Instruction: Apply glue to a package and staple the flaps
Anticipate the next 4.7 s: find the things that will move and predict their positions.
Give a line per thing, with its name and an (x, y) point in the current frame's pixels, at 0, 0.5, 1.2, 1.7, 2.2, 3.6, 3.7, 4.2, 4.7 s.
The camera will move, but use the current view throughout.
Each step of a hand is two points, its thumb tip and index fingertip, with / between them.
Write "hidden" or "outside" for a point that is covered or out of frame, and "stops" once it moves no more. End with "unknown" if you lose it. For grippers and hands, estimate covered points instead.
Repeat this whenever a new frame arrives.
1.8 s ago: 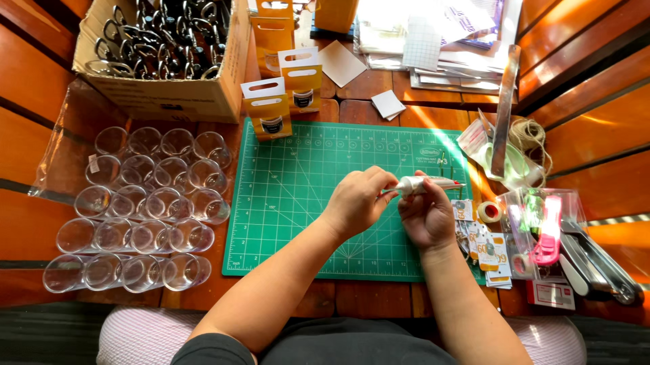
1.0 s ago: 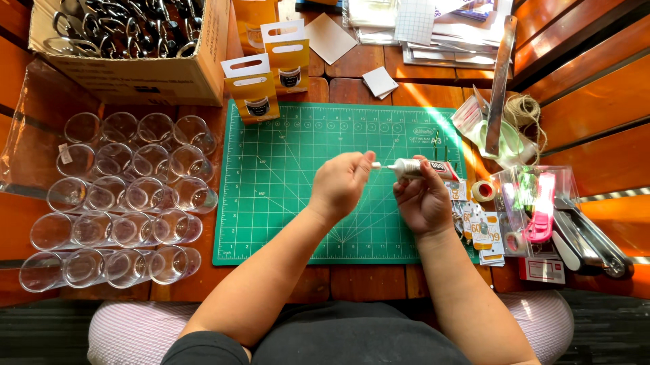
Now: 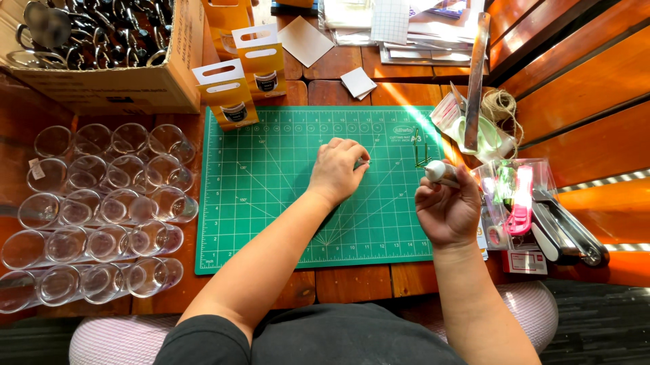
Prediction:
B-7000 glue tube: (445, 173) (438, 179) (431, 182) (421, 179) (373, 133) (276, 96) stops
yellow and white card package: (227, 96) (224, 97) (257, 111) (267, 126) (266, 126) (260, 119) stops
left hand: (366, 166)/(364, 159) (234, 105)/(186, 79) (256, 107)/(245, 100) (244, 134)/(258, 126) (272, 149)/(256, 130) (276, 146)/(250, 121) stops
right hand: (461, 168)/(447, 162) (455, 172)/(440, 167) (448, 175)/(431, 169) (436, 174)/(421, 167) (371, 138)/(361, 126) (248, 113)/(260, 103) (248, 113)/(259, 102) (249, 108)/(261, 104) (250, 110)/(261, 107)

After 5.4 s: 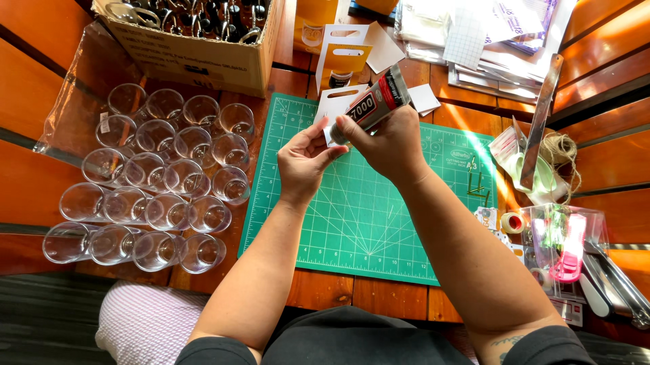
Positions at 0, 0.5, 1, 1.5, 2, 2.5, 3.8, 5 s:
B-7000 glue tube: (372, 102) (370, 101) (375, 97) (382, 99) (388, 100) (398, 98) (419, 98) (421, 92)
yellow and white card package: (331, 116) (330, 115) (332, 116) (335, 117) (338, 119) (339, 118) stops
right hand: (334, 117)/(345, 113) (336, 112)/(348, 112) (342, 106)/(353, 110) (351, 110)/(361, 110) (358, 110)/(368, 104) (366, 107)/(376, 101) (385, 105)/(397, 99) (387, 99)/(399, 94)

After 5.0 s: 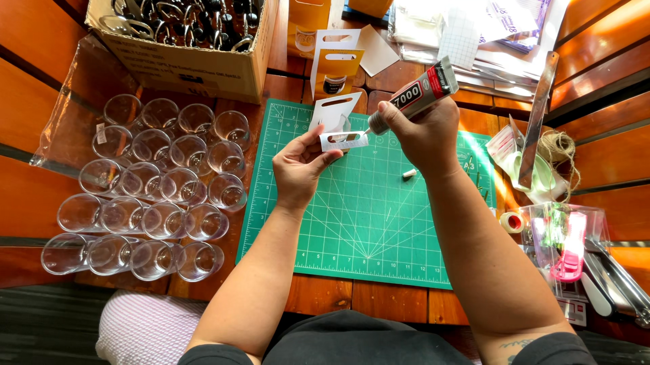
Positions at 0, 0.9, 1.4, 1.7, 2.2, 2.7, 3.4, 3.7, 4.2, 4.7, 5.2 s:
B-7000 glue tube: (414, 95) (423, 97) (463, 155) (483, 195) (495, 202) (547, 207) (523, 201) (524, 166) (503, 127) (481, 133) (477, 134)
yellow and white card package: (336, 63) (336, 63) (336, 63) (340, 64) (361, 58) (460, 115) (437, 126) (436, 124) (431, 128) stops
left hand: (344, 157)/(323, 127) (344, 156)/(322, 126) (293, 52)/(298, 54) (332, 75)/(332, 52) (367, 33)/(367, 32) (462, 84)/(466, 93) (438, 140)/(411, 122) (448, 114)/(428, 133) (445, 164)/(427, 134) (447, 171)/(430, 135) (446, 171)/(430, 136)
right hand: (380, 103)/(393, 98) (381, 105)/(394, 99) (478, 145)/(461, 145) (494, 187)/(477, 185) (508, 196)/(492, 193) (560, 205)/(535, 198) (540, 193)/(515, 186) (541, 164)/(525, 160) (474, 122)/(479, 122) (442, 135)/(457, 131) (438, 137)/(452, 133)

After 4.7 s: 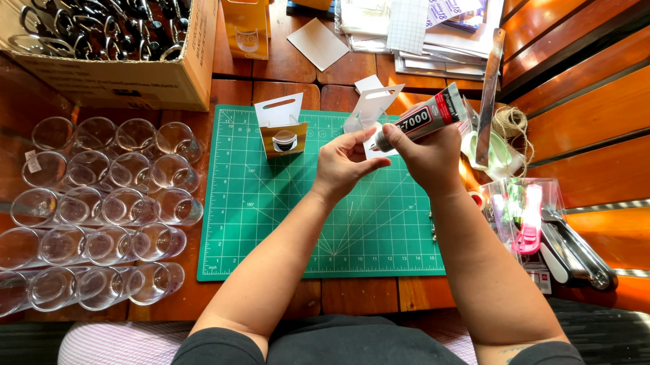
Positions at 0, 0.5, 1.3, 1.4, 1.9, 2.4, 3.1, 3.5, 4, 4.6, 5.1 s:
B-7000 glue tube: (420, 120) (416, 121) (414, 123) (413, 123) (409, 124) (417, 123) (429, 122) (439, 119) (445, 119) (454, 118) (457, 118)
right hand: (384, 125)/(399, 120) (379, 128)/(393, 123) (378, 129)/(391, 130) (377, 131)/(392, 132) (379, 133)/(393, 135) (383, 132)/(396, 135) (393, 127)/(405, 128) (401, 122)/(417, 123) (411, 122)/(426, 122) (416, 121)/(432, 120) (422, 121)/(439, 120)

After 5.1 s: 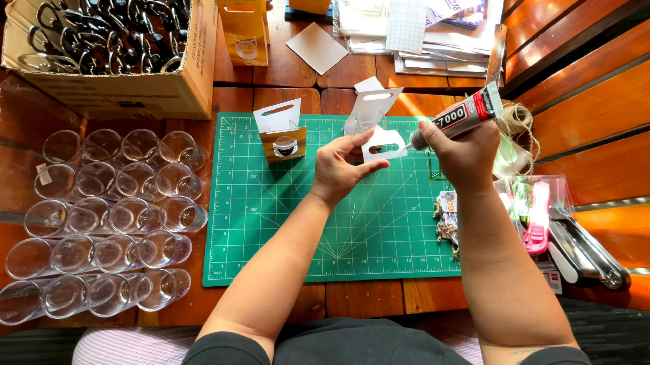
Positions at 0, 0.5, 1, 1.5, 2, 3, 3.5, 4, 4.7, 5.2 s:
B-7000 glue tube: (457, 118) (455, 115) (458, 117) (470, 134) (474, 146) (456, 154) (462, 155) (481, 158) (461, 161) (455, 161)
small white glue cap: hidden hidden hidden hidden hidden (433, 154) (435, 152) (426, 156) (413, 155) (413, 160)
left hand: (387, 166)/(368, 129) (389, 165)/(371, 129) (388, 164)/(370, 129) (381, 164)/(340, 119) (372, 164)/(365, 163) (435, 154)/(437, 150) (433, 153)/(436, 150) (423, 161)/(427, 160) (430, 166)/(427, 134) (422, 148)/(407, 178)
right hand: (421, 122)/(438, 120) (413, 116)/(430, 116) (417, 121)/(434, 119) (495, 126)/(466, 126) (497, 148)/(464, 142) (481, 154)/(449, 149) (485, 151)/(452, 147) (479, 152)/(456, 151) (457, 152)/(436, 151) (450, 155)/(432, 151)

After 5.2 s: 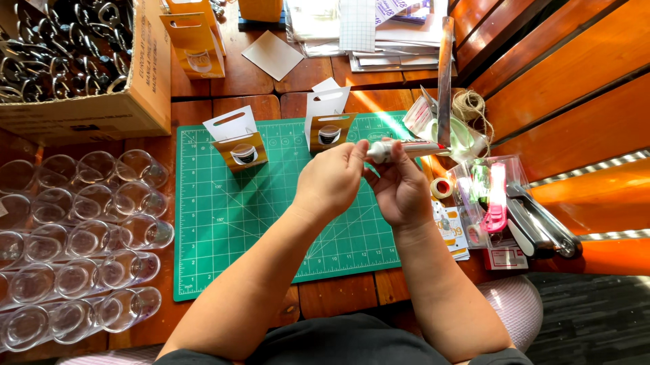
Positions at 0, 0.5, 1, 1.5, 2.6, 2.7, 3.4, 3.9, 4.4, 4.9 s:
B-7000 glue tube: (404, 150) (406, 153) (448, 181) (432, 181) (438, 190) stops
small white glue cap: (366, 153) hidden hidden hidden (454, 230) stops
yellow and white card package: (237, 140) (237, 140) (237, 140) (237, 140) (294, 173) (306, 181) (317, 183) stops
left hand: (367, 140)/(360, 171) (376, 167)/(379, 169) (349, 222)/(347, 217) (222, 161)/(172, 132) (315, 198)/(287, 159) (325, 204)/(298, 164) (325, 183)/(319, 154) (315, 174)/(317, 155) (316, 173)/(318, 164) (315, 169)/(318, 163)
right hand: (400, 145)/(384, 142) (410, 145)/(390, 152) (438, 209)/(446, 169) (409, 199)/(423, 165) (293, 199)/(302, 173) (307, 203)/(314, 179) (338, 182)/(341, 152) (340, 174)/(339, 157) (339, 172)/(338, 161) (337, 171)/(336, 162)

